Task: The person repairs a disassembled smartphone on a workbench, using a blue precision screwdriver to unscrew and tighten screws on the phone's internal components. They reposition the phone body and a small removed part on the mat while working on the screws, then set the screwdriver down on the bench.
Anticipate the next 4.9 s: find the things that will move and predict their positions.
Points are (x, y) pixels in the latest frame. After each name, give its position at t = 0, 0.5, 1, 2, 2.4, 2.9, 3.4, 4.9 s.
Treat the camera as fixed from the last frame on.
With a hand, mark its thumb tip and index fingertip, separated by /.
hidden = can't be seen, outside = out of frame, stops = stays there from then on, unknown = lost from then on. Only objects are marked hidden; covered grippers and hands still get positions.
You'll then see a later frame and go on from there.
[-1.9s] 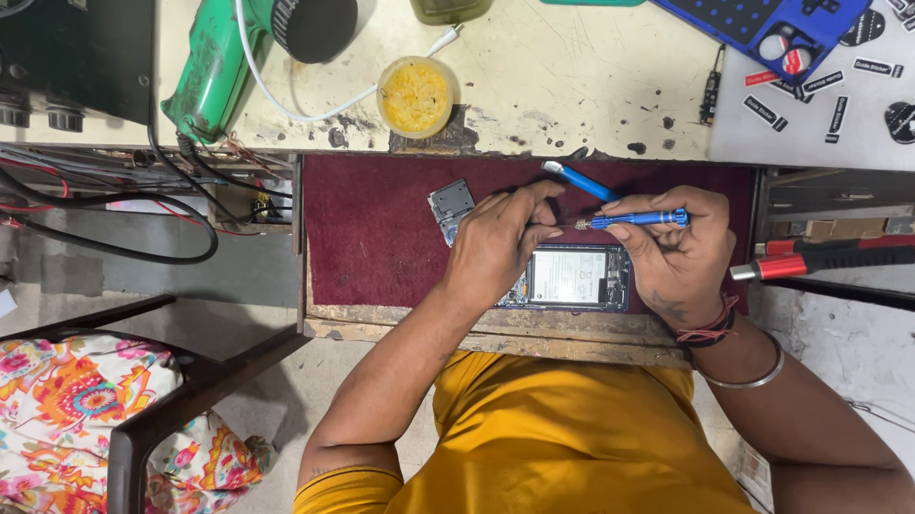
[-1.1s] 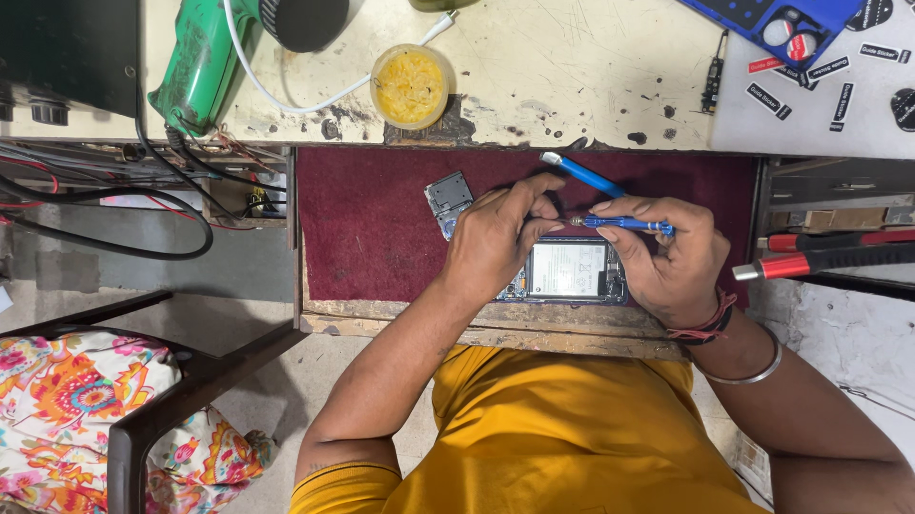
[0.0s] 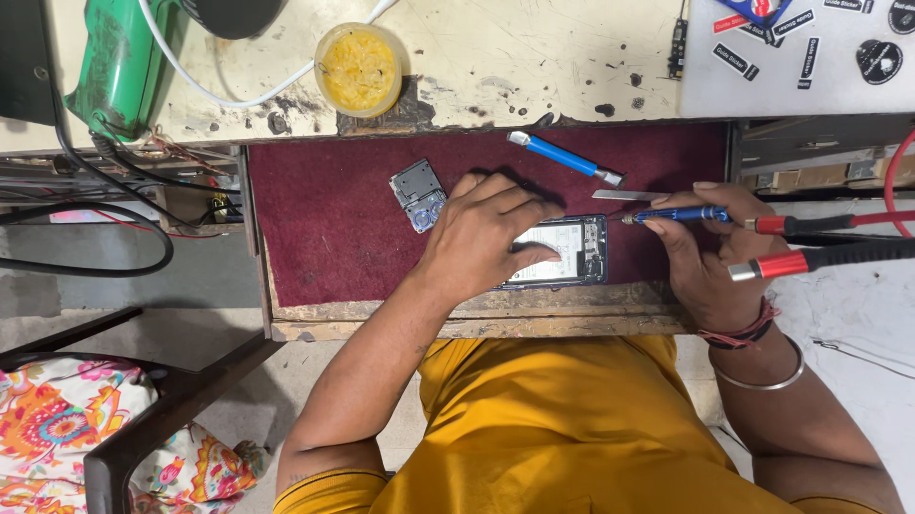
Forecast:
blue precision screwdriver: (672, 216) (691, 205) (765, 229) (746, 227) (734, 229) (718, 225) (726, 227) (738, 239)
left hand: (556, 260)/(556, 214) (574, 245)/(572, 218) (655, 253)/(650, 242) (633, 224)/(645, 215) (630, 226)/(642, 218) (625, 225)/(638, 215) (637, 237)/(642, 219) (649, 240)/(659, 210)
right hand: (648, 219)/(694, 200) (672, 212)/(728, 189) (750, 225)/(811, 212) (732, 225)/(793, 210) (718, 226)/(775, 212) (702, 225)/(751, 212) (714, 228)/(767, 219) (737, 235)/(800, 228)

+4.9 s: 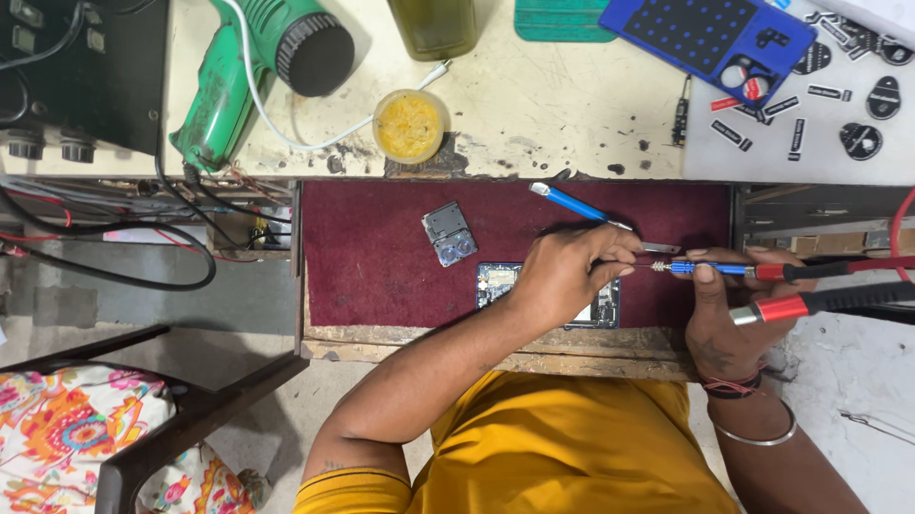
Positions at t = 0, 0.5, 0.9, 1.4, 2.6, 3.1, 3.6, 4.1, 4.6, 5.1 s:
blue precision screwdriver: (701, 268) (705, 269) (694, 276) (671, 274) (631, 272) (637, 268) (635, 262) (644, 255) stops
left hand: (626, 267)/(633, 241) (624, 264)/(634, 241) (627, 268)/(637, 247) (627, 262)/(632, 237) (592, 283)/(615, 238) (590, 281)/(613, 236) (591, 275)/(611, 236) (595, 275)/(616, 236) (597, 274)/(622, 234) (599, 273)/(625, 235)
right hand: (699, 265)/(751, 261) (700, 264)/(754, 264) (686, 278)/(738, 262) (659, 278)/(698, 248) (623, 282)/(627, 257) (632, 276)/(637, 249) (634, 271)/(639, 244) (637, 261)/(647, 227) (638, 257)/(650, 218) (636, 257)/(646, 226)

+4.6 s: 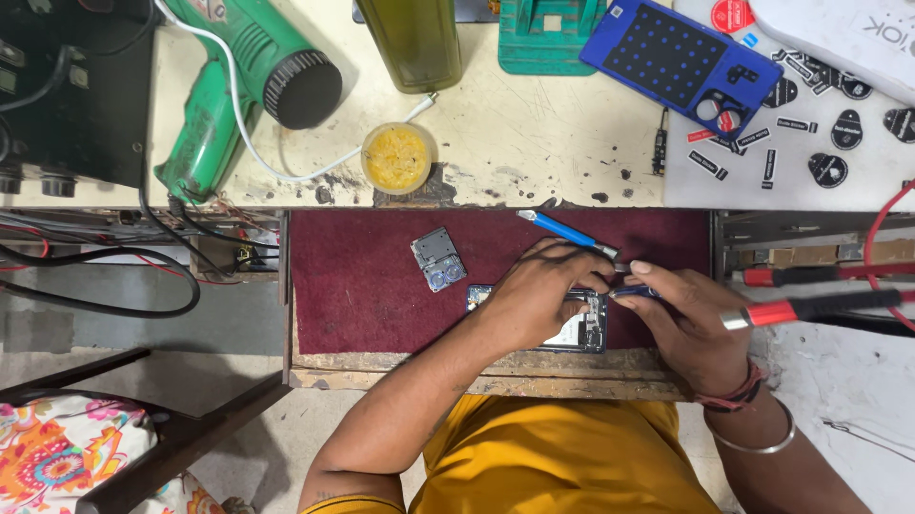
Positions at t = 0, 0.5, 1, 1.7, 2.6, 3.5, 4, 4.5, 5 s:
blue precision screwdriver: (635, 291) (634, 290) (623, 300) (619, 295) (655, 283) (661, 280) (664, 281) (674, 287) (672, 286)
left hand: (584, 310)/(607, 271) (586, 309)/(611, 272) (587, 312)/(607, 269) (582, 305)/(604, 269) (521, 260)/(519, 252) (526, 247)/(514, 243) (520, 239)/(514, 237) (564, 269)/(563, 261) (579, 286)/(582, 264)
right hand: (624, 296)/(635, 258) (622, 294)/(631, 265) (619, 310)/(617, 281) (612, 303)/(623, 272) (638, 287)/(685, 278) (642, 282)/(693, 275) (646, 282)/(696, 278) (654, 291)/(708, 283) (651, 288)/(707, 282)

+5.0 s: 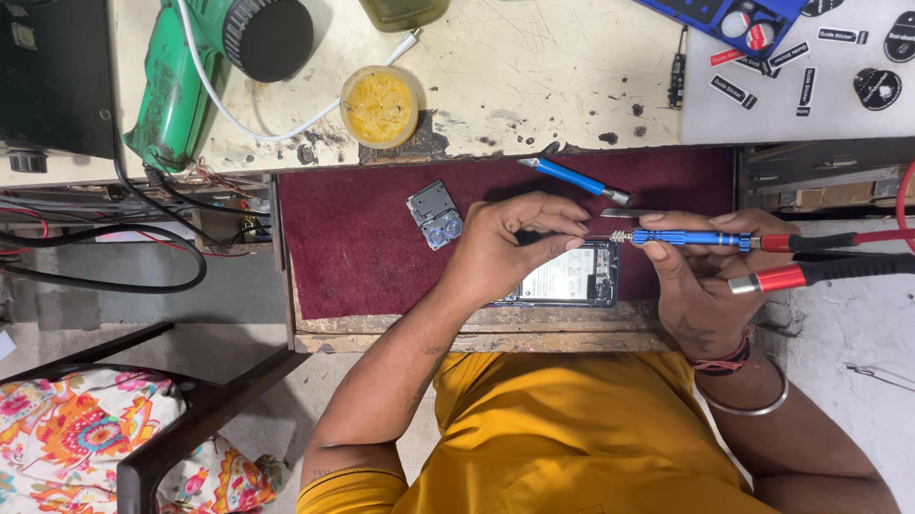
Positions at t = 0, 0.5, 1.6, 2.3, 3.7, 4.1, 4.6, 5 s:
blue precision screwdriver: (678, 237) (664, 246) (668, 278) (657, 291) (633, 289) (619, 288) (619, 283) (629, 282)
left hand: (574, 242)/(578, 217) (575, 244)/(580, 212) (605, 281)/(629, 224) (611, 316)/(636, 234) (609, 291)/(624, 225) (604, 286)/(617, 222) (600, 268)/(612, 217) (583, 268)/(612, 214)
right hand: (654, 241)/(717, 230) (642, 251)/(706, 233) (650, 279)/(692, 251) (644, 295)/(676, 269) (631, 291)/(645, 271) (639, 289)/(626, 281) (641, 292)/(633, 286) (644, 281)/(644, 269)

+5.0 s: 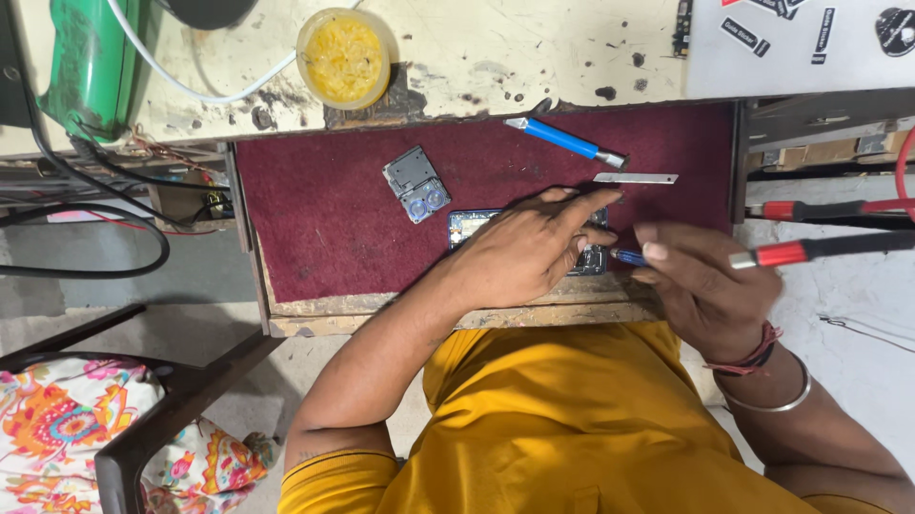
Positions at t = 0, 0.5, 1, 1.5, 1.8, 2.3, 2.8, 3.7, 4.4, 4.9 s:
blue precision screwdriver: (631, 258) (622, 258) (632, 260) (626, 256) (674, 212) (569, 172) (572, 166) (602, 155) (615, 149) (615, 147)
left hand: (580, 245)/(612, 186) (575, 247)/(610, 188) (574, 247)/(609, 189) (580, 247)/(616, 194) (549, 192)/(561, 177) (478, 168)/(483, 146) (491, 181)/(495, 147) (516, 173)/(500, 165) (509, 163)/(501, 151) (511, 168)/(500, 165)
right hand: (646, 257)/(648, 245) (629, 262)/(640, 247) (635, 271)/(655, 246) (637, 265)/(636, 239) (661, 217)/(696, 205) (558, 171)/(595, 156) (564, 167)/(598, 150) (593, 157)/(636, 145) (607, 150)/(651, 136) (607, 149)/(650, 135)

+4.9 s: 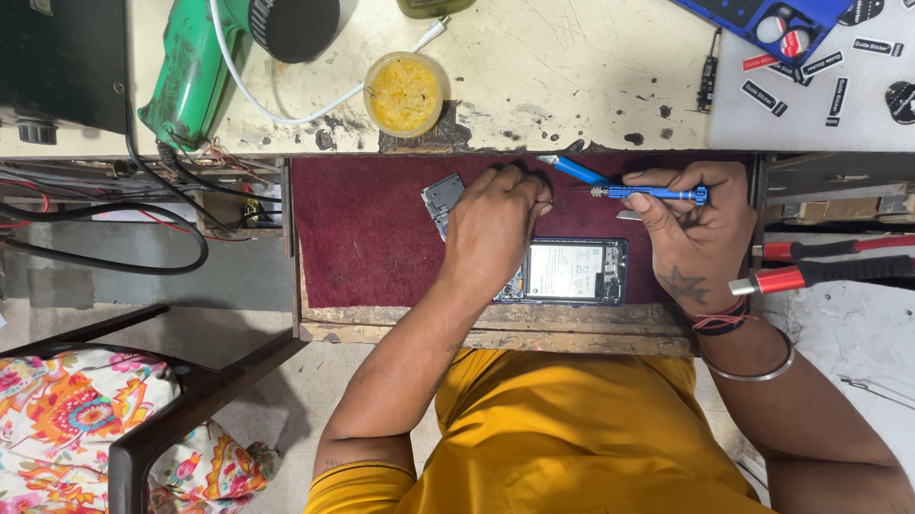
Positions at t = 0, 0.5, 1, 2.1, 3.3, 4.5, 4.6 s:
blue precision screwdriver: (645, 193) (649, 196) (655, 199) (629, 230) (656, 295) (625, 284) (617, 282)
left hand: (546, 204)/(537, 201) (553, 209)/(548, 201) (573, 220)/(566, 200) (564, 232)/(572, 204) (616, 298)/(634, 242) (582, 282)/(614, 246) (580, 279)/(612, 243)
right hand: (637, 194)/(678, 184) (642, 197)/(685, 179) (646, 200)/(696, 180) (616, 236)/(661, 212) (641, 297)/(672, 274) (636, 293)/(633, 279) (641, 284)/(623, 276)

